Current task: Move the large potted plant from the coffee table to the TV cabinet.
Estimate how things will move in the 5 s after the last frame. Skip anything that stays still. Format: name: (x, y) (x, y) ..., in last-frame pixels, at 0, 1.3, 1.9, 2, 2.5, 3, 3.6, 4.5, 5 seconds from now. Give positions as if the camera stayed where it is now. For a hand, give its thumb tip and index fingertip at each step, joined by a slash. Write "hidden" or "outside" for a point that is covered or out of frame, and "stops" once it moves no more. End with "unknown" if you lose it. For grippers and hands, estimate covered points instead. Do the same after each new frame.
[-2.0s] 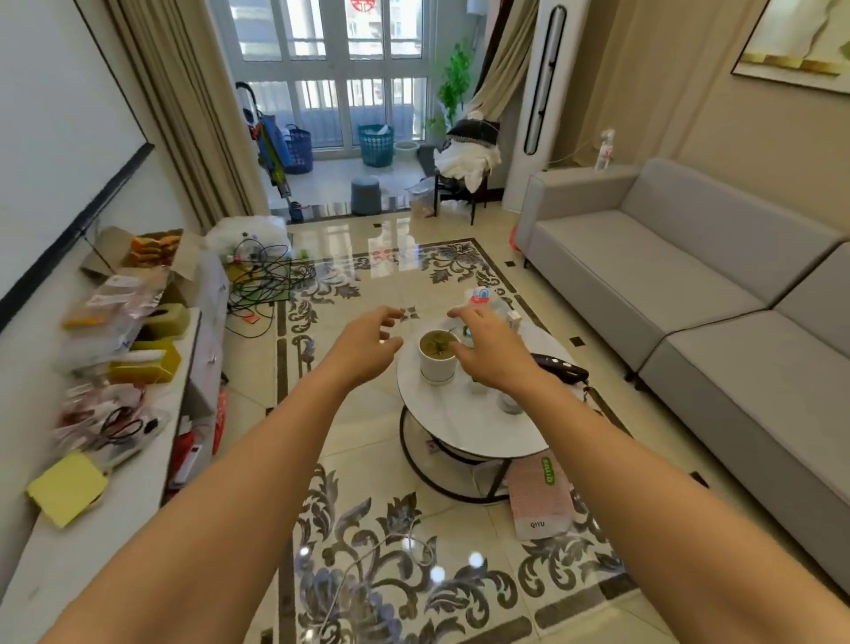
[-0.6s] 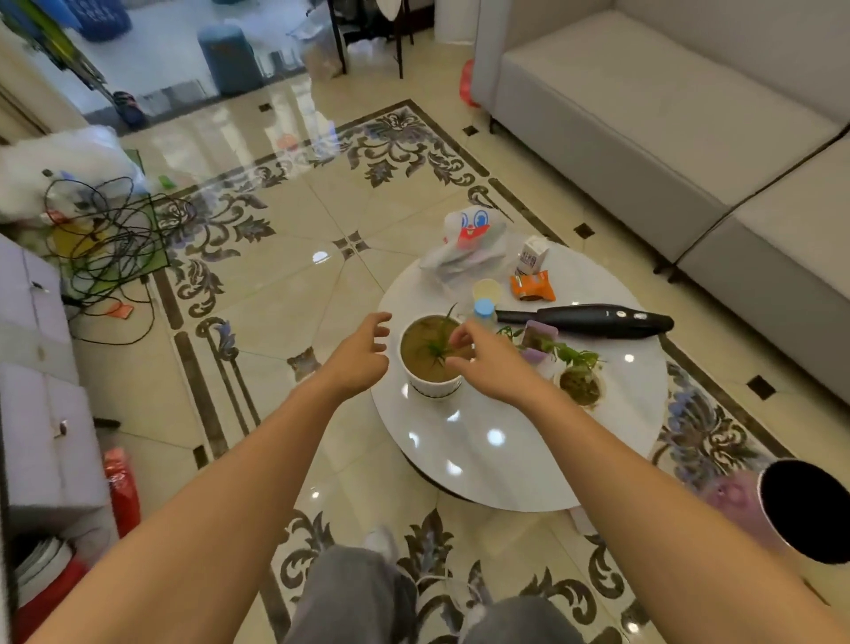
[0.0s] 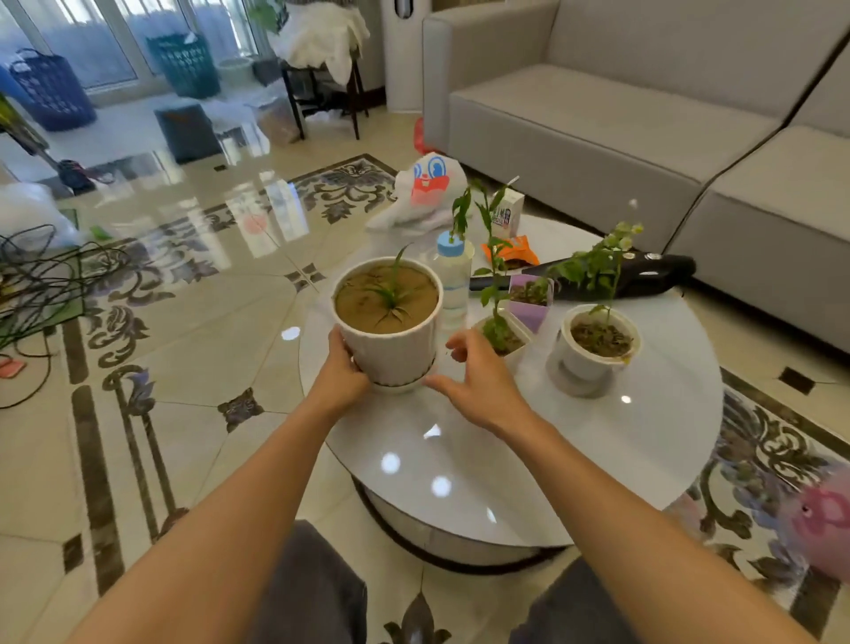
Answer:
large white ribbed pot with plant: (389, 323) (394, 334) (392, 325) (390, 326) (383, 325) (366, 301) outside outside outside
left hand: (378, 377)/(352, 322) (401, 403)/(365, 328) (394, 382)/(366, 314) (394, 383)/(365, 313) (330, 301)/(368, 303) (305, 292)/(344, 283) outside outside outside
right hand: (420, 379)/(444, 349) (403, 410)/(422, 325) (394, 379)/(425, 308) (393, 378)/(422, 307) (419, 322)/(416, 299) (425, 292)/(386, 291) outside outside outside

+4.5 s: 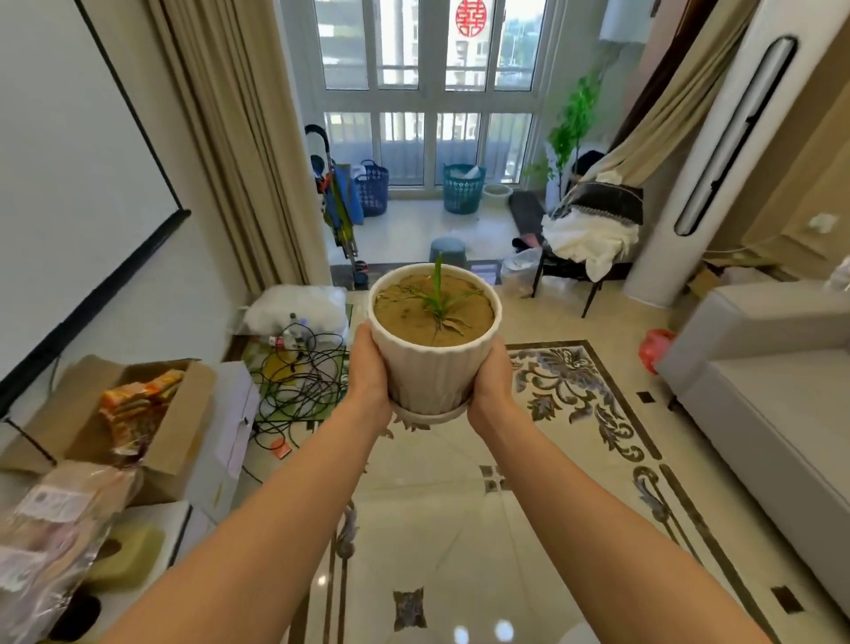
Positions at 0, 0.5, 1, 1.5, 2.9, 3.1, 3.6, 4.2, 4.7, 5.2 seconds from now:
large white ribbed pot with plant: (433, 340) (350, 226) (277, 179) (205, 199) (178, 348) (177, 358) (168, 363) (162, 365) (165, 359) (171, 355)
left hand: (370, 320)/(406, 318) (305, 215)/(330, 214) (241, 174)/(259, 173) (179, 206)/(188, 196) (165, 361)/(171, 349) (165, 369)/(165, 362) (153, 372)/(152, 365) (193, 363)/(155, 379) (194, 356)/(152, 371) (201, 357)/(158, 366)
right hand: (482, 327)/(453, 327) (381, 215)/(361, 216) (301, 168)/(286, 167) (221, 193)/(210, 193) (176, 336)/(173, 342) (173, 344)/(171, 349) (161, 347)/(159, 356) (191, 366)/(163, 359) (191, 362)/(162, 353) (196, 359)/(172, 345)

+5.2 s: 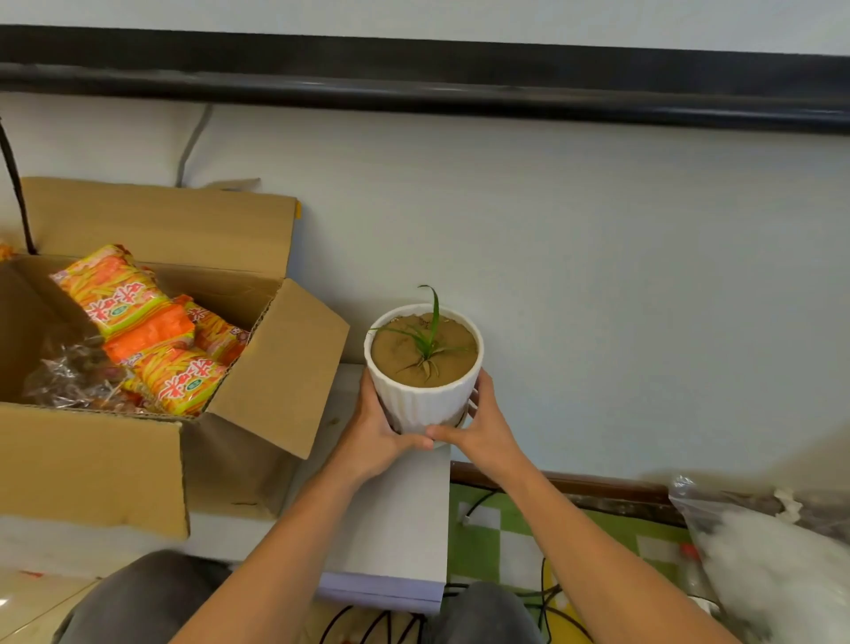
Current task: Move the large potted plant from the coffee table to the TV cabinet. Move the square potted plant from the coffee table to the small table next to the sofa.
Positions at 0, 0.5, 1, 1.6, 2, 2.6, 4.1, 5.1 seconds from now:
large white ribbed pot with plant: (424, 368) (418, 373) (411, 362) (405, 363) (404, 367) (391, 376) hidden hidden
left hand: (439, 442)/(389, 354) (419, 435)/(379, 366) (431, 421)/(379, 347) (419, 430)/(363, 359) (410, 411)/(369, 364) (410, 434)/(374, 384) unknown
right hand: (418, 432)/(457, 362) (412, 434)/(449, 355) (399, 417)/(445, 341) (401, 419)/(440, 345) (457, 411)/(459, 368) (445, 405)/(454, 367) unknown

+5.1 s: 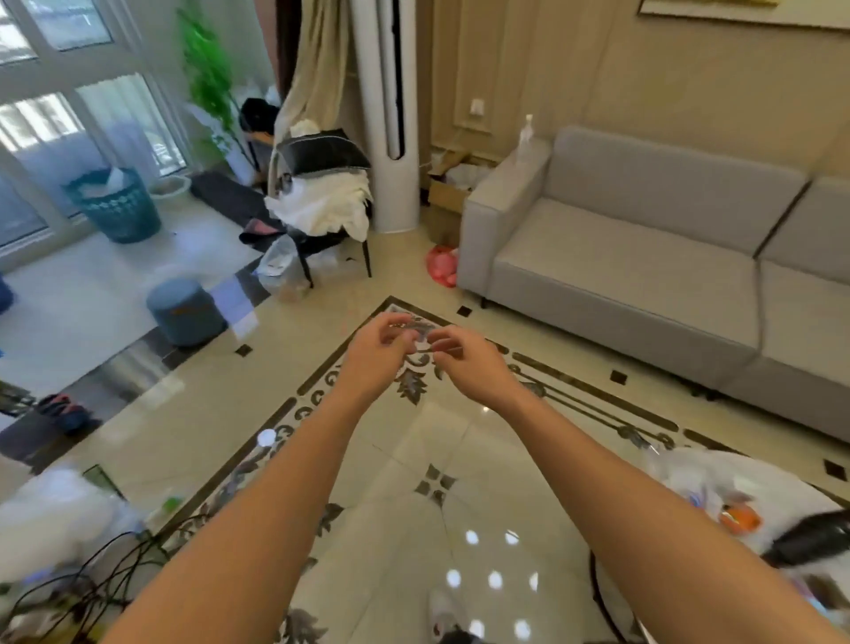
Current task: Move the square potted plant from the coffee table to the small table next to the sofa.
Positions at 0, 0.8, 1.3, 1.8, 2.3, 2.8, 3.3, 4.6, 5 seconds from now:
left hand: (410, 334)/(414, 320) outside outside outside outside outside outside outside outside
right hand: (436, 354)/(426, 340) outside outside outside outside outside/(827, 627) outside outside outside

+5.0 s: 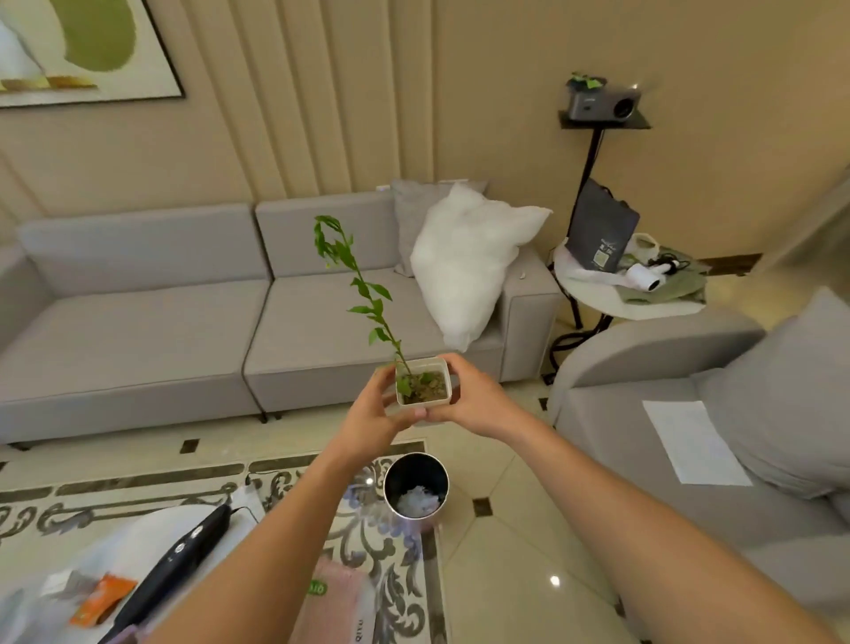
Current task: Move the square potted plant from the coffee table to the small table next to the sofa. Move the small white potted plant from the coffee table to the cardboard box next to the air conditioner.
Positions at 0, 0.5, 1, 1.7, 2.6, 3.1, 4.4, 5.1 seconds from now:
square white pot with tall plant: (422, 385) (559, 269) (604, 219) (607, 247) (598, 274) (597, 273) (608, 215) hidden
left hand: (425, 412)/(413, 369) (556, 292)/(547, 260) (602, 238)/(591, 217) (598, 268)/(590, 256) (590, 293)/(585, 276) (594, 288)/(583, 277) (555, 214)/(549, 209) (397, 298)/(377, 286)
right hand: (415, 416)/(426, 367) (546, 291)/(555, 267) (594, 239)/(600, 221) (601, 263)/(603, 248) (591, 288)/(596, 274) (591, 288)/(593, 279) (551, 220)/(547, 208) (396, 278)/(379, 268)

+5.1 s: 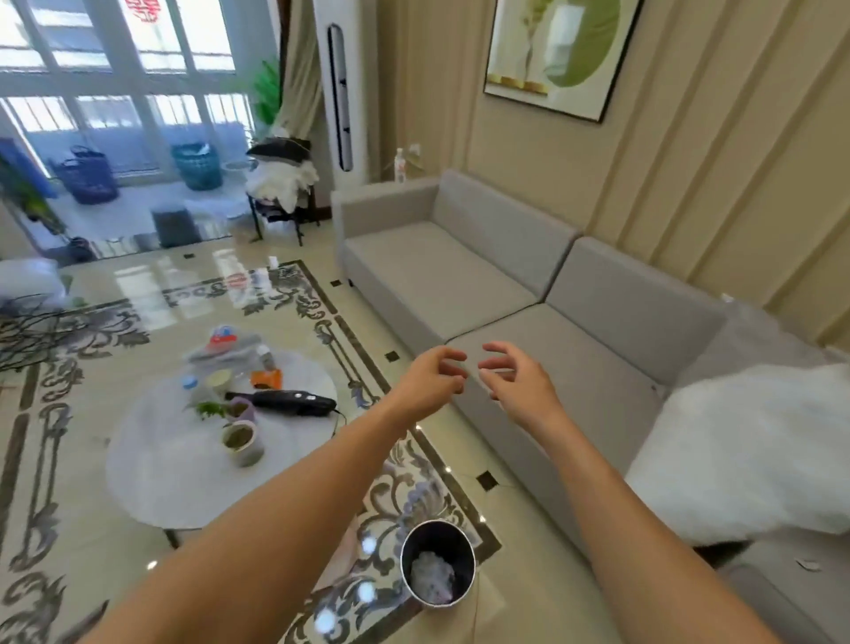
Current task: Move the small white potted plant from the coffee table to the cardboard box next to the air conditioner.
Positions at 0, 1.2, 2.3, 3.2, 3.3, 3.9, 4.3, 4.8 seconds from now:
small round white pot with flowering plant: (242, 442) (242, 442) (241, 444) (116, 346) (98, 331) outside outside outside
left hand: (461, 385)/(465, 359) (147, 419)/(144, 404) (247, 461)/(235, 433) (131, 372)/(106, 337) (113, 359)/(87, 320) outside outside outside
right hand: (481, 368)/(481, 346) (229, 398)/(231, 382) (236, 468)/(247, 435) (124, 323)/(127, 344) (106, 308)/(111, 327) (10, 273)/(8, 286) outside outside

